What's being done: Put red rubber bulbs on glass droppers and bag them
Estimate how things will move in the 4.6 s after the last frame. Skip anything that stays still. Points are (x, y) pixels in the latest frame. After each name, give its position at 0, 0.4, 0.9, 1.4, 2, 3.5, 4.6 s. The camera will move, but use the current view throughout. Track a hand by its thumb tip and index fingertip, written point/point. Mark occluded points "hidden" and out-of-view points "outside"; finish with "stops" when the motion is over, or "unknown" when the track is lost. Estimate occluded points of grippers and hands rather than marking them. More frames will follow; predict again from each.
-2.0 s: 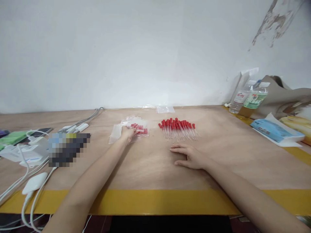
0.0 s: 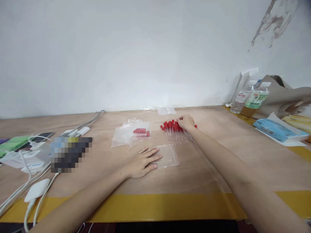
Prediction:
clear zip bag: (162, 157) (169, 154) (167, 155) (166, 155) (166, 155) (168, 154) (172, 155)
glass dropper with red bulb: (183, 127) (198, 125) (189, 143) (175, 151) (171, 154) (171, 157) (171, 159)
left hand: (156, 167)/(163, 156) (163, 164)/(169, 152) (161, 165)/(166, 155) (162, 165)/(166, 150) (162, 166)/(168, 151) (161, 164)/(165, 153) (160, 163)/(165, 158)
right hand: (177, 119)/(178, 121) (193, 118)/(195, 120) (195, 132)/(196, 135) (181, 151)/(182, 149) (178, 153)/(179, 153) (180, 158)/(181, 156) (172, 119)/(173, 121)

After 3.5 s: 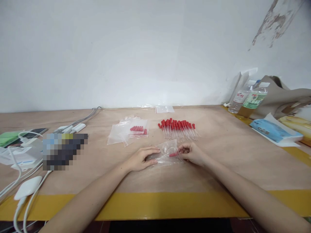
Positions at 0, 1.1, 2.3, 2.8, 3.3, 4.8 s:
glass dropper with red bulb: hidden (174, 124) (177, 151) (166, 157) stops
glass dropper with red bulb: hidden hidden hidden hidden (178, 126) (169, 153)
right hand: (177, 157)/(178, 155) (170, 118)/(171, 120) (182, 152)/(182, 149) (182, 144)/(180, 144) (172, 121)/(172, 120) (179, 153)/(176, 149)

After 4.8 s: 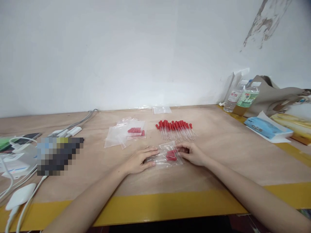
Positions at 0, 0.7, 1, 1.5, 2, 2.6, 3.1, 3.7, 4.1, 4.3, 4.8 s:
glass dropper with red bulb: hidden hidden hidden (180, 127) (188, 120) (175, 148) (165, 152) stops
glass dropper with red bulb: hidden hidden hidden hidden hidden hidden hidden hidden (180, 128) (183, 125) (187, 139)
right hand: (177, 154)/(174, 150) (180, 155)/(178, 148) (182, 152)/(179, 151) (174, 122)/(175, 120) (185, 110)/(186, 112) (182, 143)/(184, 143) (175, 151)/(171, 151) (185, 136)/(181, 135) (176, 126)/(178, 129) (179, 122)/(181, 127) (187, 135)/(191, 135)

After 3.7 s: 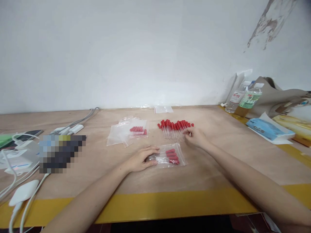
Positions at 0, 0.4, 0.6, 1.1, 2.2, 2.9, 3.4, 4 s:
glass dropper with red bulb: hidden (181, 128) (184, 125) (189, 139) (171, 149) (165, 149) (165, 150) hidden
right hand: (187, 135)/(183, 135) (178, 126)/(180, 128) (181, 122)/(183, 126) (189, 135)/(193, 134) (176, 150)/(170, 148) (174, 147)/(175, 147) (179, 151)/(175, 151) (177, 150)/(174, 150)

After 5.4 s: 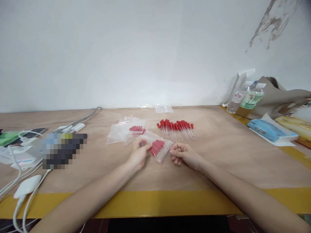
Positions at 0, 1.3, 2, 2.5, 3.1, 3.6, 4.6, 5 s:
clear zip bag: (155, 145) (140, 127) stops
clear zip bag: hidden (121, 129) (151, 158) (159, 156) (166, 155) (166, 155) (169, 152) (169, 153)
glass dropper with red bulb: hidden hidden (187, 128) (183, 124) (185, 138) (175, 150) (170, 153) (168, 156)
left hand: (152, 143)/(147, 141) (119, 124)/(116, 120) (161, 154)/(164, 147) (158, 172)/(165, 158) (166, 168)/(172, 157) (163, 163)/(167, 150) (158, 163)/(163, 155) (158, 162)/(165, 156)
right hand: (170, 151)/(172, 152) (176, 145)/(179, 147) (180, 127)/(183, 129) (180, 123)/(184, 127) (186, 136)/(191, 133) (182, 155)/(183, 152) (181, 152)/(179, 153) (184, 128)/(184, 128)

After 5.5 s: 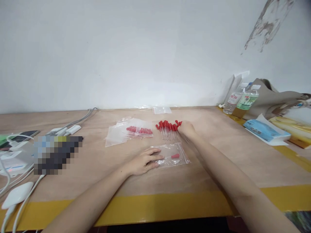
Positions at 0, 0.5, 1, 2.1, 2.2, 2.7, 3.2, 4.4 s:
glass dropper with red bulb: (183, 128) (192, 138) (179, 152) (171, 159) stops
glass dropper with red bulb: hidden hidden hidden (180, 133) (180, 133) (190, 137) (194, 137) (174, 155)
right hand: (178, 127)/(179, 128) (189, 137)/(195, 129) (184, 153)/(182, 150) (178, 133)/(179, 136) (177, 133)/(178, 135) (190, 133)/(187, 133) (191, 139)/(194, 130) (181, 154)/(179, 149)

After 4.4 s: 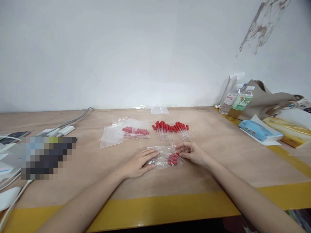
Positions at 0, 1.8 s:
glass dropper with red bulb: (188, 132) (183, 127)
right hand: (177, 155)/(176, 150) (181, 128)/(184, 122)

